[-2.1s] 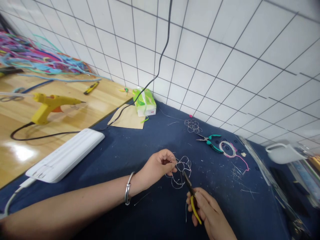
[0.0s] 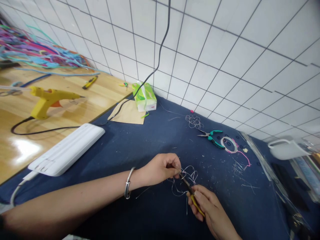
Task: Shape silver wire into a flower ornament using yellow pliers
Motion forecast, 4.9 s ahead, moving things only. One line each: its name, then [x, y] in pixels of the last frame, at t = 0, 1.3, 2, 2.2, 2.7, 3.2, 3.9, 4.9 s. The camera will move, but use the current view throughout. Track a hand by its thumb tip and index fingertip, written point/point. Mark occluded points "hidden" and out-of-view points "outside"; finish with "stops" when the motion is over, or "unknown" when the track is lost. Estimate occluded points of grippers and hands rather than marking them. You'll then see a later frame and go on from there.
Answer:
silver wire flower: [183, 181] [180, 188] [179, 187] [179, 187] [178, 188] [179, 188] [179, 181] [181, 182]
left hand: [179, 172]/[180, 172] [172, 177]/[178, 180] [172, 175]/[179, 176] [173, 175]/[179, 176] [174, 177]/[179, 177] [175, 177]/[179, 176] [177, 173]/[178, 170] [179, 174]/[179, 171]
right hand: [195, 191]/[188, 197] [194, 197]/[192, 206] [193, 197]/[190, 198] [192, 199]/[189, 197] [192, 202]/[188, 195] [191, 201]/[189, 191] [196, 199]/[193, 191] [192, 200]/[192, 189]

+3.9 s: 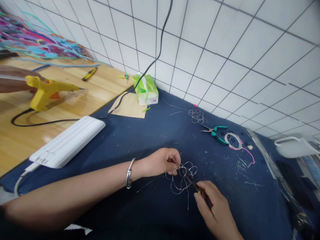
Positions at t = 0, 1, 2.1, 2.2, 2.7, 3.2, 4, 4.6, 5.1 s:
yellow-handled pliers: [198, 189] [195, 190] [194, 193] [194, 193] [194, 192] [194, 191] [193, 193] stops
right hand: [199, 196]/[196, 187] [194, 197]/[195, 185] [193, 197]/[194, 187] [194, 197]/[194, 187] [195, 200]/[193, 190] [194, 198]/[195, 185] stops

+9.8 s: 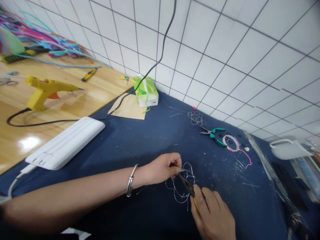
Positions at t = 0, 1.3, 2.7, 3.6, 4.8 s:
yellow-handled pliers: [193, 193] [195, 196] [197, 196] stops
right hand: [194, 198]/[194, 186] [197, 201]/[196, 189] [198, 202]/[197, 190] stops

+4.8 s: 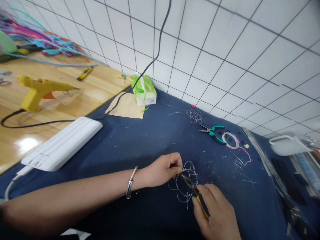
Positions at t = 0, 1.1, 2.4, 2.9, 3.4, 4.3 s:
yellow-handled pliers: [197, 193] [192, 190] [201, 186] [214, 176] [217, 174] [217, 174]
silver wire flower: [183, 181] [181, 186] [181, 179] [183, 175] stops
left hand: [181, 169]/[180, 171] [180, 172]/[179, 173] [180, 168]/[179, 169] [180, 163]/[178, 165] [178, 162]/[179, 164] [181, 164]/[182, 167]
right hand: [199, 200]/[198, 188] [199, 200]/[195, 186] [205, 195]/[203, 184] [211, 182]/[214, 169] [192, 182]/[191, 169] [186, 191]/[183, 170]

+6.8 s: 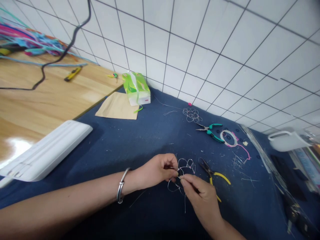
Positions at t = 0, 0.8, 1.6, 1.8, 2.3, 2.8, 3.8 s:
silver wire flower: [181, 176] [182, 178] [185, 175] [186, 176] [187, 176] [187, 175] [184, 172]
left hand: [179, 173]/[177, 171] [178, 176]/[177, 175] [177, 174]/[179, 175] [177, 173]/[180, 176] [178, 178]/[188, 175] [184, 176]/[188, 175] [179, 167]/[185, 169]
right hand: [184, 183]/[179, 184] [186, 181]/[184, 189] [187, 187]/[181, 177] [184, 189]/[180, 175] [184, 189]/[180, 173] [183, 188]/[180, 174] [193, 180]/[190, 177]

